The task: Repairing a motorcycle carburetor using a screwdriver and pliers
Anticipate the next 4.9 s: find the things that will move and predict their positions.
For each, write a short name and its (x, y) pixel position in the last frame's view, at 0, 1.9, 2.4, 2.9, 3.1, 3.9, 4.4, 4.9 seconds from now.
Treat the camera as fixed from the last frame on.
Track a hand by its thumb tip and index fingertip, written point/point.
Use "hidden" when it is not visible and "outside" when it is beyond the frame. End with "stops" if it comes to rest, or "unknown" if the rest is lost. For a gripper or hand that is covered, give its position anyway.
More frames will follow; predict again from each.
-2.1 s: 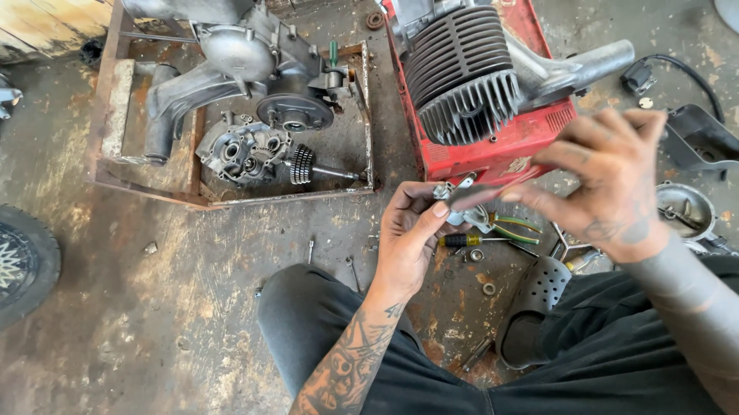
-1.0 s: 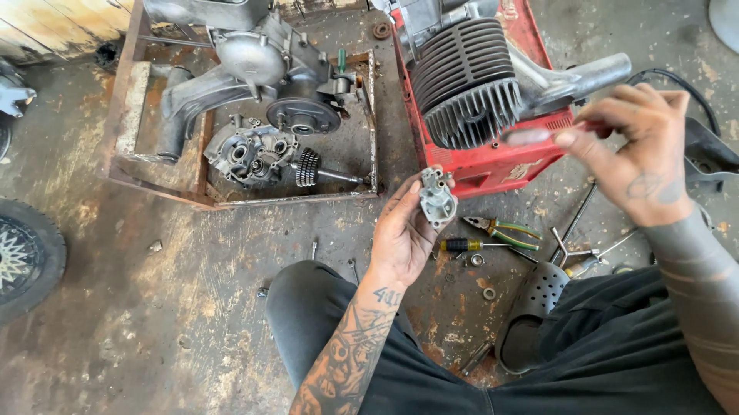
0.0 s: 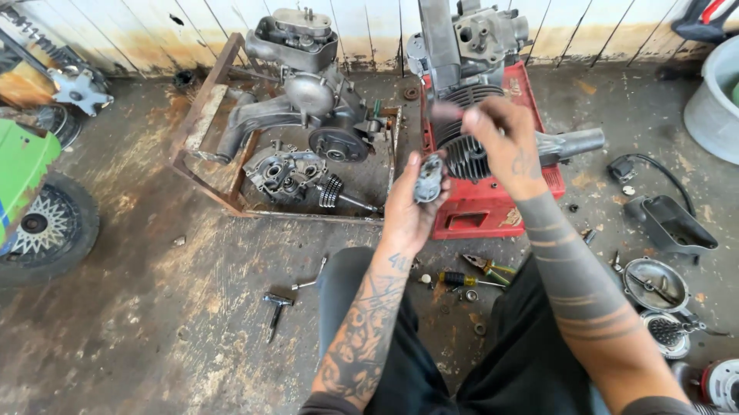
small silver carburetor cover: (428, 180) hidden hidden (380, 151) (372, 171) (372, 167) stops
red toothbrush: (460, 114) hidden hidden (402, 153) (407, 131) (400, 157) (400, 164) (412, 150)
right hand: (466, 111)/(465, 129) (501, 361)/(490, 336) (464, 295)/(435, 274) (399, 153)/(422, 140) (398, 138)/(416, 127) (397, 163)/(411, 142) (397, 166)/(412, 147) (406, 157)/(421, 139)

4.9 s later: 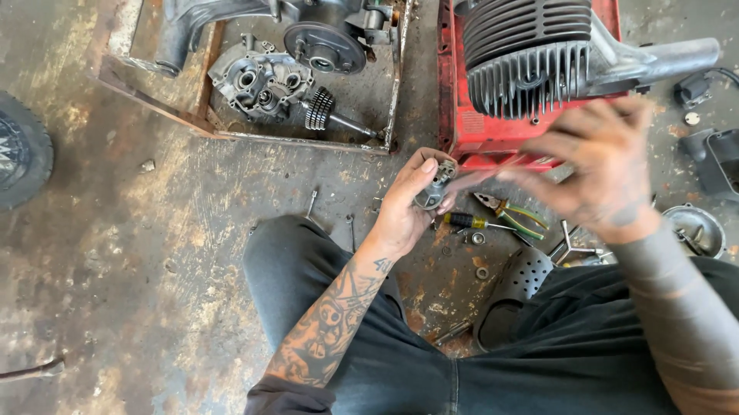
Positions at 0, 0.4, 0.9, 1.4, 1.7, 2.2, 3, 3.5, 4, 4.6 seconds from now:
small silver carburetor cover: (435, 187) (440, 185) (439, 182) (437, 183) (434, 182) (431, 180) (436, 181) (447, 191) (457, 187) (453, 179)
red toothbrush: (499, 173) (492, 184) (490, 171) (481, 179) (487, 176) (490, 181) (477, 192) (532, 154) (525, 158) (516, 158)
left hand: (430, 164)/(449, 164) (435, 172)/(448, 157) (419, 166)/(444, 149) (421, 174)/(426, 150) (417, 172)/(419, 153) (416, 173)/(412, 154) (422, 178)/(421, 155) (438, 187)/(435, 153) (456, 200)/(438, 160) (459, 197)/(424, 164)
right hand: (489, 183)/(514, 156) (486, 186)/(508, 161) (478, 185)/(504, 159) (474, 197)/(494, 173) (474, 197)/(497, 172) (483, 189)/(509, 168) (475, 201)/(496, 176) (522, 166)/(542, 146) (518, 170)/(539, 151) (510, 173)/(531, 151)

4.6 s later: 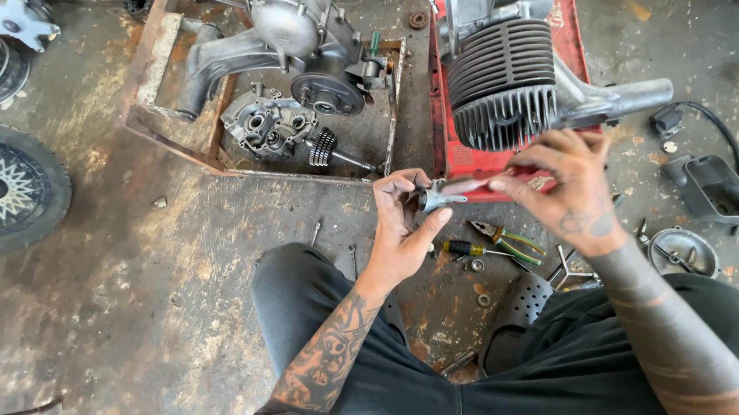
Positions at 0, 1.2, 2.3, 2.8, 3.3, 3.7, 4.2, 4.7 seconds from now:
small silver carburetor cover: (438, 199) (443, 203) (451, 212) (465, 228) (463, 227) (464, 234) (462, 226) (453, 224)
red toothbrush: (494, 181) (507, 177) (514, 178) (518, 187) (513, 211) (522, 196) (523, 181) (488, 215)
left hand: (444, 216)/(412, 187) (439, 220)/(409, 186) (448, 232)/(414, 201) (457, 251)/(424, 206) (457, 253)/(428, 205) (455, 255)/(425, 209) (458, 250)/(424, 204) (463, 244)/(437, 224)
right hand: (489, 194)/(507, 174) (499, 192)/(517, 171) (502, 196)/(509, 173) (511, 205)/(517, 183) (513, 229)/(523, 204) (519, 210)/(531, 188) (513, 197)/(529, 179) (486, 222)/(504, 196)

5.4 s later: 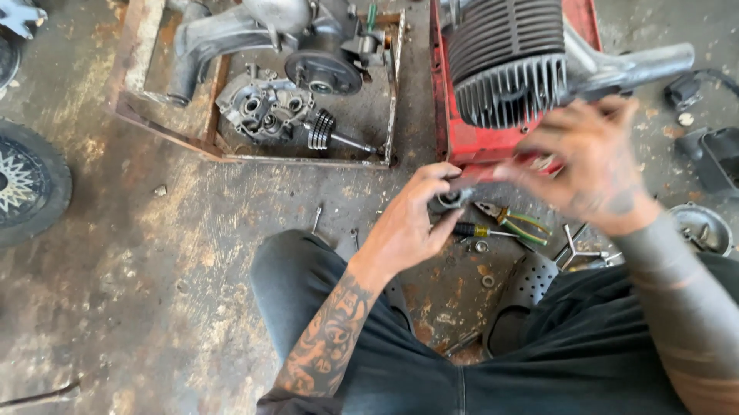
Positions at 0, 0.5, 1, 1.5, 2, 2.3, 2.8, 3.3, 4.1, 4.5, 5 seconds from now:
small silver carburetor cover: (451, 197) (329, 153) (375, 182) (452, 203) (459, 199) stops
red toothbrush: (506, 169) (548, 176) (537, 237) (524, 257) (528, 256) (537, 267) (538, 267) (565, 254) (574, 242) stops
gray carburetor body: hidden (405, 213) (405, 213) (405, 213) (405, 213) (405, 213) (417, 218) (427, 217) (418, 180) (392, 181) (322, 184)
yellow and black screwdriver: (472, 231) (472, 231) (472, 231) (472, 231) (472, 231) (472, 231) (472, 231) (472, 231) (472, 231) (521, 228) (660, 164)
left hand: (456, 213)/(445, 186) (329, 165)/(330, 134) (380, 194)/(385, 190) (447, 219)/(460, 199) (437, 212)/(437, 189) (428, 265)/(430, 217) (424, 259)/(431, 231) (434, 265)/(426, 235) (400, 232)/(400, 205) (347, 211)/(369, 189) (303, 212)/(288, 178)
right hand: (497, 174)/(518, 153) (561, 177)/(563, 158) (564, 271)/(583, 257) (566, 301)/(575, 281) (570, 295)/(577, 275) (577, 305)/(589, 284) (576, 304)/(589, 289) (598, 289)/(598, 292) (537, 274)/(536, 251) (537, 269)/(534, 236) (636, 215)/(654, 179)

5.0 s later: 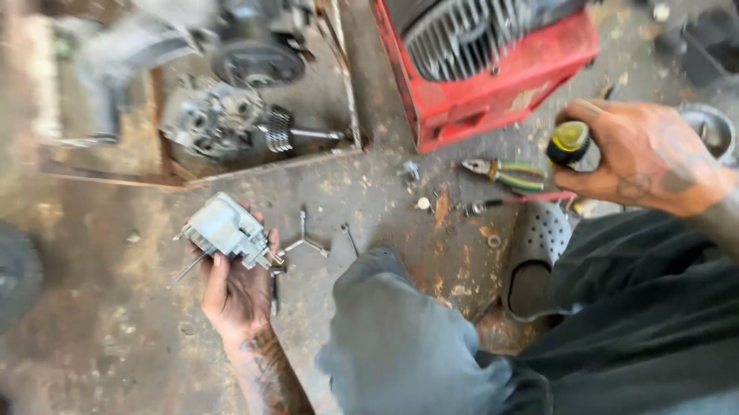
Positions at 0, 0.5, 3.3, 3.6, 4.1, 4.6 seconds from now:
gray carburetor body: (227, 231) (210, 296) (238, 285) (244, 281) (290, 255) (309, 246)
yellow and black screwdriver: (569, 145) outside (613, 31) (601, 76) (612, 75) (617, 120)
left hand: (223, 257)/(197, 222) (177, 317)/(193, 206) (312, 207)/(289, 177) (317, 206)/(290, 178) (328, 194)/(315, 164) (343, 189)/(336, 161)
right hand: (567, 173)/(579, 131) (622, 84)/(670, 25) (695, 25)/(665, 5) (675, 29)/(659, 34) (689, 28)/outside (623, 46)/outside

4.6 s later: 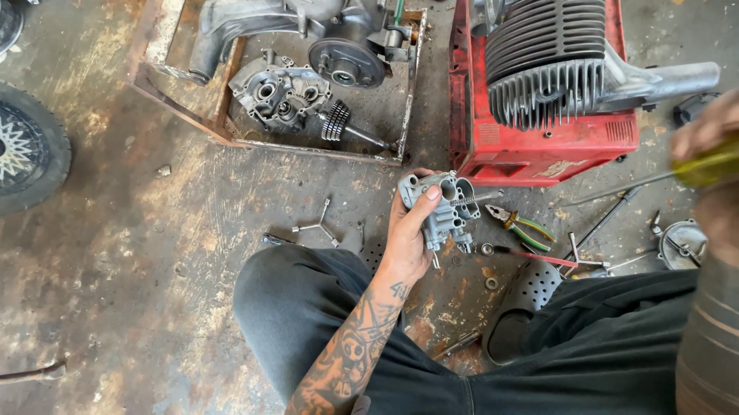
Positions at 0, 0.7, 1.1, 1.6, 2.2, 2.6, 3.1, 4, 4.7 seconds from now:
gray carburetor body: (440, 209) (439, 204) (412, 188) (423, 200) (424, 203) (422, 206) (436, 214) (449, 220) (451, 220)
yellow and black screwdriver: (710, 167) (564, 160) (511, 204) (474, 246) (470, 200) (509, 183) (665, 118) (665, 142) (656, 150)
left hand: (435, 194)/(430, 173) (441, 189)/(432, 172) (395, 168)/(404, 163) (413, 182)/(411, 170) (406, 177)/(412, 171) (392, 179)/(416, 165) (412, 186)/(433, 173) (448, 203)/(446, 182) (450, 203)/(447, 184)
right hand: (700, 145)/(703, 108) (534, 184)/(538, 163) (512, 221)/(517, 207) (480, 258)/(482, 244) (450, 219)/(449, 193) (502, 165)/(484, 165) (721, 106)/(684, 48) (729, 103)/(718, 92) (721, 115)/(700, 100)

